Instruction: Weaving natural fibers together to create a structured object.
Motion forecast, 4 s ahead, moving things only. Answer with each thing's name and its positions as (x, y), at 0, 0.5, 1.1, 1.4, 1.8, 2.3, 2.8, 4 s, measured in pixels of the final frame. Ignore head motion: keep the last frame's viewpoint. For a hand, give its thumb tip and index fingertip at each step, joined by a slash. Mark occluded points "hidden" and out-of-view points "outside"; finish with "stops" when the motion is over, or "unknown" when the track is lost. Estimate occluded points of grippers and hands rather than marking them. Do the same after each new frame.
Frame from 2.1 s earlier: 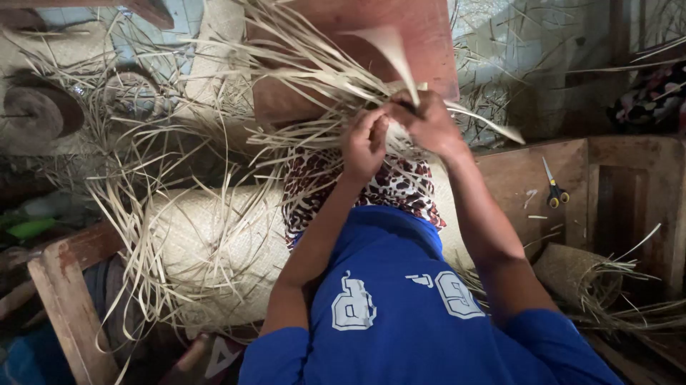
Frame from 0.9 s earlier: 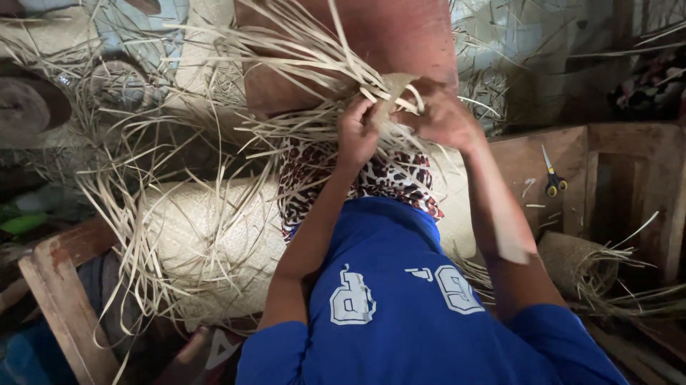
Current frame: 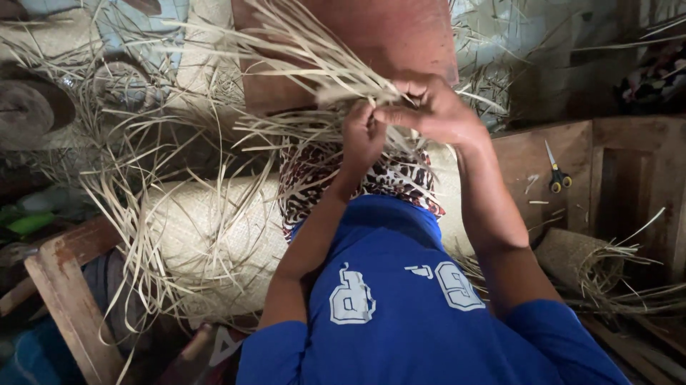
partly woven straw basket with loose strands: (392, 115) (390, 115) (389, 112) (389, 119) (397, 123) (391, 116) (389, 113) (391, 94)
left hand: (379, 109)/(381, 123) (380, 110)/(381, 107) (382, 110)/(381, 107) (375, 106)/(378, 108) (382, 110)/(381, 111) (380, 113)/(381, 128) (384, 104)/(377, 121) (390, 80)/(383, 79)
right hand: (367, 117)/(369, 105) (381, 97)/(391, 92) (385, 99)/(381, 97) (386, 116)/(390, 112) (400, 129)/(419, 125) (363, 111)/(372, 106) (370, 102)/(375, 92) (399, 113)/(408, 77)

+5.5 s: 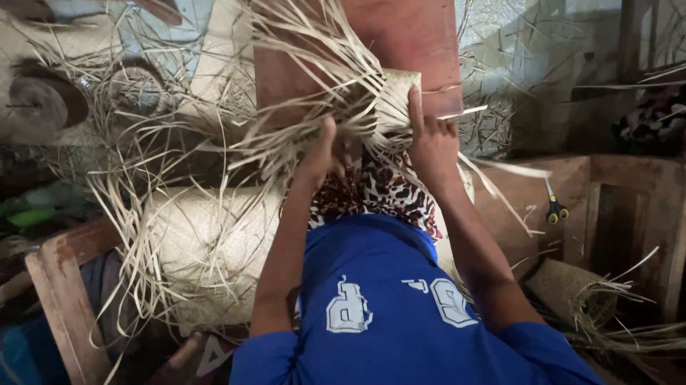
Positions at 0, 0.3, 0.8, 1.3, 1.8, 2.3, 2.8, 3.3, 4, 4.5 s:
partly woven straw basket with loose strands: (386, 103) (392, 106) (369, 103) (362, 104) (364, 98) (372, 108) (386, 115) (386, 124) (387, 126) (400, 112)
left hand: (328, 120)/(360, 139) (331, 15)/(334, 62) (272, 80)/(211, 70) (329, 102)/(334, 101) (335, 92)/(330, 110) (359, 100)/(355, 132) (379, 119)/(374, 114) (387, 120)/(376, 107) (387, 115)/(379, 102) (387, 102)/(382, 94)
right hand: (425, 137)/(415, 92) (415, 151)/(410, 112) (388, 158)/(383, 112) (380, 150)/(377, 113) (383, 147)/(374, 108) (380, 159)/(383, 126) (378, 162)/(386, 136) (381, 113)/(375, 108) (383, 103)/(380, 109) (344, 167)/(339, 159)

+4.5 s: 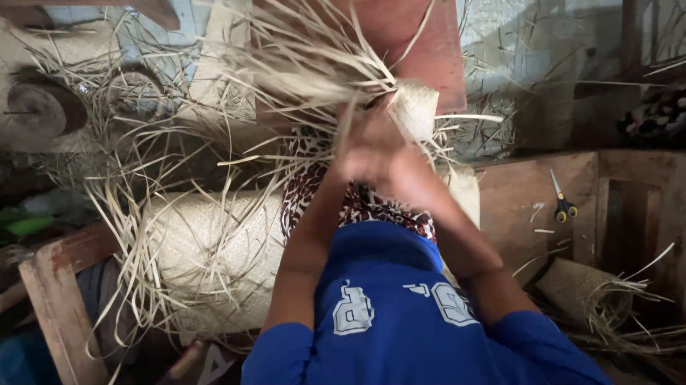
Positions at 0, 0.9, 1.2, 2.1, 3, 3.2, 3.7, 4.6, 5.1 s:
partly woven straw basket with loose strands: (405, 109) (386, 128) (382, 132) (391, 135) (405, 127) (407, 128) (404, 134) stops
left hand: (390, 100)/(385, 93) (362, 133)/(360, 137) (367, 136)/(367, 141) (379, 143)/(383, 129) (390, 135)/(393, 130) (389, 134)/(393, 130) (387, 138)/(390, 142) stops
right hand: (349, 165)/(344, 157) (385, 145)/(386, 108) (383, 145)/(386, 112) (374, 130)/(367, 127) (411, 154)/(418, 164) (410, 151)/(412, 157) (396, 130)/(405, 125) (406, 154)/(414, 151) (411, 153)/(419, 140)

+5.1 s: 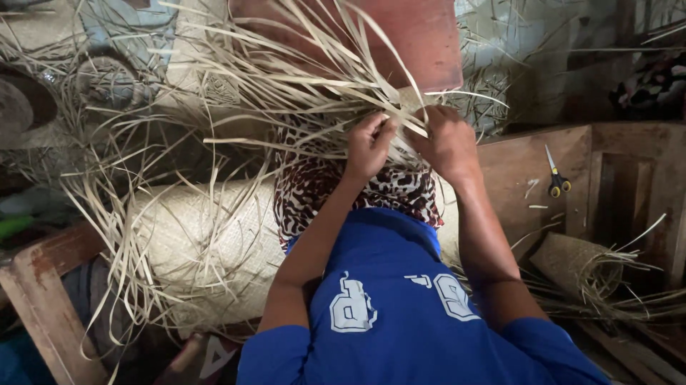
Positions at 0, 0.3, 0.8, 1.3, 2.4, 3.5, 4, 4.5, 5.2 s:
left hand: (389, 118)/(392, 123) (388, 122)/(393, 134) (390, 122)/(389, 131) (393, 124)/(392, 131) (392, 126)/(390, 135) (388, 122)/(383, 133) (396, 121)/(385, 137) (399, 130)/(395, 131) (403, 120)/(393, 122)
right hand: (409, 134)/(417, 120) (406, 138)/(413, 120) (419, 140)/(425, 124) (390, 134)/(394, 120) (410, 138)/(438, 147) (400, 116)/(405, 106) (455, 131)/(490, 99) (398, 152)/(397, 163) (403, 88)/(403, 97)

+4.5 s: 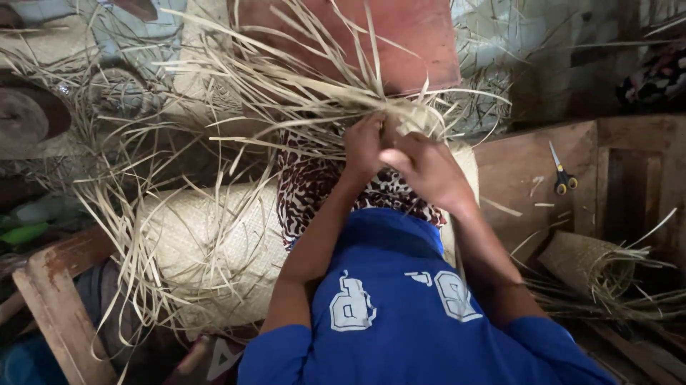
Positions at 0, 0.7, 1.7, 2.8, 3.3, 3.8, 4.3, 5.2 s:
partly woven straw basket with loose strands: (407, 120) (401, 125) (406, 134) (403, 132) (400, 135) (400, 124) (399, 123) (399, 118)
left hand: (396, 130)/(393, 131) (399, 120)/(390, 123) (390, 135)/(390, 137) (379, 143)/(381, 150) (378, 145)/(382, 144) (375, 135)/(382, 135) (376, 135)/(382, 132) (385, 133)/(388, 132)
right hand: (391, 150)/(392, 161) (393, 87)/(395, 96) (390, 118)/(391, 112) (366, 191)/(354, 193) (379, 129)/(384, 133) (392, 140)/(391, 139) (393, 144)/(395, 138) (399, 147)/(411, 143)

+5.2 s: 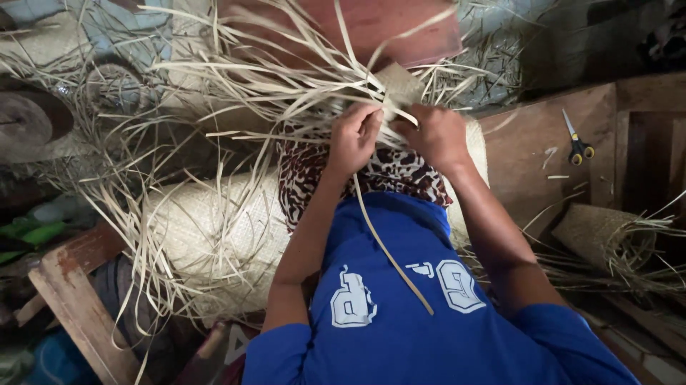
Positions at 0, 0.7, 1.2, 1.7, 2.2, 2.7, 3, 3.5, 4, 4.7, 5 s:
partly woven straw basket with loose strands: (394, 94) (396, 24) (385, 38) (383, 37) (371, 44) (375, 52) (376, 56) (376, 67) (386, 75) (387, 80) (387, 82)
left hand: (379, 112)/(383, 110) (375, 46)/(384, 43) (366, 59)/(372, 53) (364, 72)/(370, 55) (354, 54)/(360, 61) (355, 65)/(368, 69) (360, 67)/(368, 69) (365, 74)/(359, 99) (374, 78)/(377, 86) (371, 83)/(379, 87) (378, 82)/(377, 94)
right hand: (397, 126)/(410, 120) (387, 63)/(387, 57) (384, 63)/(386, 77) (353, 63)/(349, 54) (384, 77)/(384, 70) (377, 77)/(399, 63) (373, 78)/(391, 74) (351, 67)/(352, 60) (359, 63)/(376, 52) (386, 84)/(405, 77) (373, 86)/(378, 73)

